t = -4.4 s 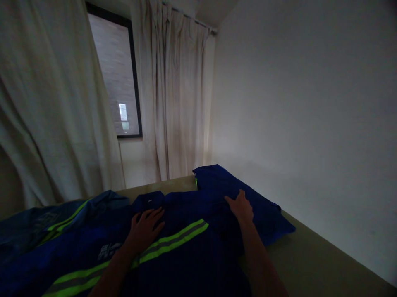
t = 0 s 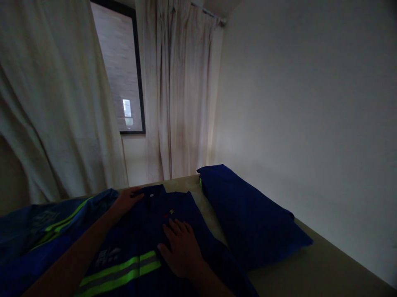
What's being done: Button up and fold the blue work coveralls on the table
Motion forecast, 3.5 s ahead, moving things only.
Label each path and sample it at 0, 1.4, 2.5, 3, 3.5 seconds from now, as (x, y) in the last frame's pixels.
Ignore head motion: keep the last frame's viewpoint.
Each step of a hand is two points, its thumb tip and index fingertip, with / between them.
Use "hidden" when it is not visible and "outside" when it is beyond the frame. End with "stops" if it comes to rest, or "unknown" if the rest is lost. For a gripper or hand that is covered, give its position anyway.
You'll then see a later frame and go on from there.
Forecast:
dark blue work jacket with reflective stripe: (158, 272) outside outside outside outside
left hand: (147, 193)/(146, 190) outside outside/(79, 287) (104, 235)/(116, 231) unknown
right hand: (159, 246)/(162, 226) (154, 250)/(156, 231) stops

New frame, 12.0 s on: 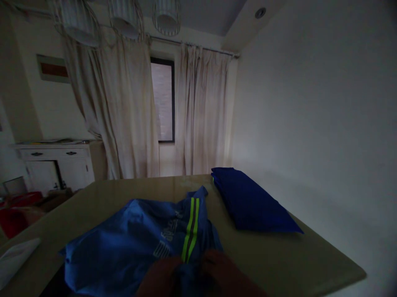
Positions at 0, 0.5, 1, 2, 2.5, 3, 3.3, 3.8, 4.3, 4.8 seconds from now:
light blue short-sleeved work shirt: (146, 243) (146, 242) (174, 227) (176, 249) (172, 255) (177, 260) (178, 252) (172, 248) (175, 238) (179, 238)
right hand: (203, 291)/(197, 273) (236, 208)/(228, 200) (211, 146)/(212, 138) (203, 237)/(201, 220) outside/(235, 288) (240, 296)/(232, 280) (183, 246)/(183, 230) (181, 239)/(179, 234) (179, 218)/(177, 219) (185, 221)/(182, 223)

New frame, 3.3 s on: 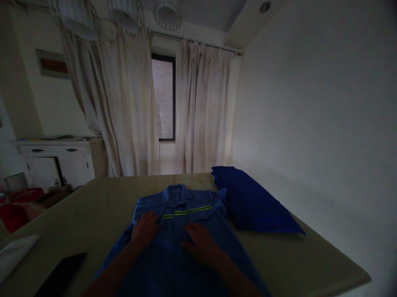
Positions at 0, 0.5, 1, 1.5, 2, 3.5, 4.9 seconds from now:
light blue short-sleeved work shirt: (177, 252) (171, 247) (174, 237) (179, 237) (179, 241) stops
left hand: (158, 222)/(159, 218) (134, 217)/(136, 208) (170, 219)/(169, 209) (174, 222)/(177, 217) (178, 222)/(184, 216) (175, 226)/(182, 213) (177, 226)/(182, 213)
right hand: (182, 246)/(182, 229) (180, 238)/(178, 233) (178, 217)/(177, 218) (184, 220)/(181, 222) (184, 219)/(182, 221) (184, 216)/(182, 217) (181, 215)/(180, 218)

